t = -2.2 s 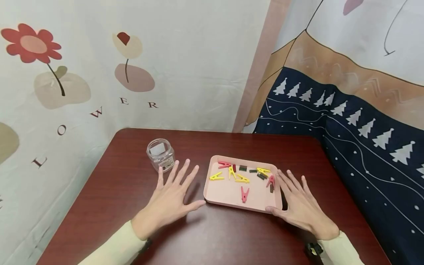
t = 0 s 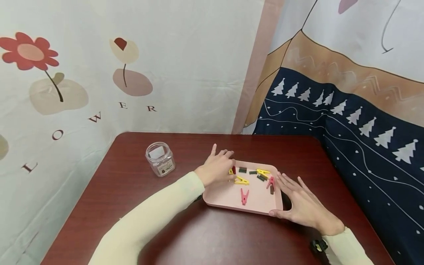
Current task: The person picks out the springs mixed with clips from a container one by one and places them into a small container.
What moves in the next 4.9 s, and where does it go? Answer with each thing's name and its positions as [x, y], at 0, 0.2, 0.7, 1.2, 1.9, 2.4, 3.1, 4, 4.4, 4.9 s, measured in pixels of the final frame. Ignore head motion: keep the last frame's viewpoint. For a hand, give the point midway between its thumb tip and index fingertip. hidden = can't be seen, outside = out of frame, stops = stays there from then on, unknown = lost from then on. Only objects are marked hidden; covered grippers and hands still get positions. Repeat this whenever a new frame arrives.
red spring: [234, 170] hidden hidden hidden [224, 169] [210, 164] [182, 153] [154, 147] [156, 149] hidden
left hand: [230, 173] [231, 171] [232, 173] [234, 172] [218, 171] [203, 166] [176, 155] [147, 149] stops

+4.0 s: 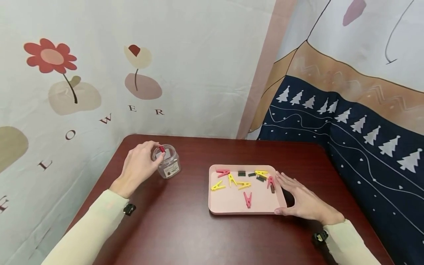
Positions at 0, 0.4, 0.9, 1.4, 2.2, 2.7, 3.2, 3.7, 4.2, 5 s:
left hand: [154, 150] [155, 151] [155, 152] [159, 150] [192, 160] [211, 168] [223, 172] [233, 174] [242, 177] [243, 179]

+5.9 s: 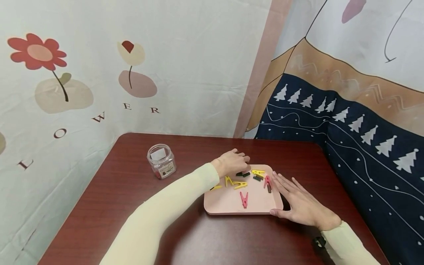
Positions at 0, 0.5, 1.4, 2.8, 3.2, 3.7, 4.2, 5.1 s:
dark green spring: [239, 174] [240, 175] [232, 166] [170, 153] [163, 152] [162, 152] hidden hidden
left hand: [236, 177] [237, 178] [226, 168] [163, 156] [154, 154] [153, 154] [153, 154] [163, 153]

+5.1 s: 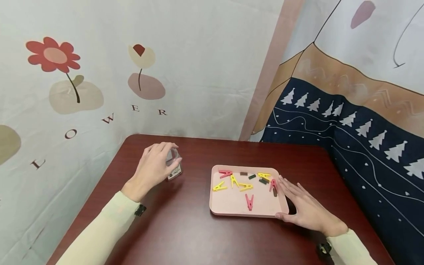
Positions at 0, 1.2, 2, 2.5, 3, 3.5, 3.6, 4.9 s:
left hand: [171, 155] [207, 159] [227, 168] [235, 171] [241, 176] stops

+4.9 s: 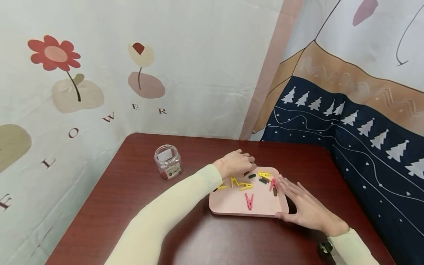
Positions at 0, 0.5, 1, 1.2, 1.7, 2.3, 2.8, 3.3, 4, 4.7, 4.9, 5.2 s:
brown spring: [246, 173] [247, 174] [245, 173] [243, 171] [235, 169] [211, 164] [197, 163] [179, 157] [165, 154] hidden hidden hidden
left hand: [244, 177] [246, 177] [243, 172] [239, 170] [227, 169] [206, 166] [191, 164] [173, 159] [158, 155] stops

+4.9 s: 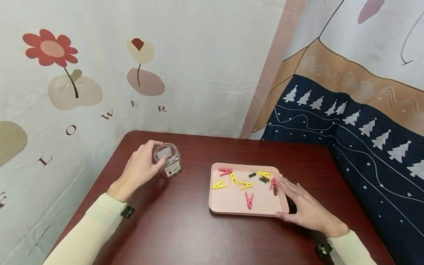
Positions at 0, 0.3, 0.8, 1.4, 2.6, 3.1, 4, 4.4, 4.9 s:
left hand: [157, 151] [157, 151] [159, 151] [179, 153] [223, 166] [232, 168] [246, 176] [249, 178] [249, 178]

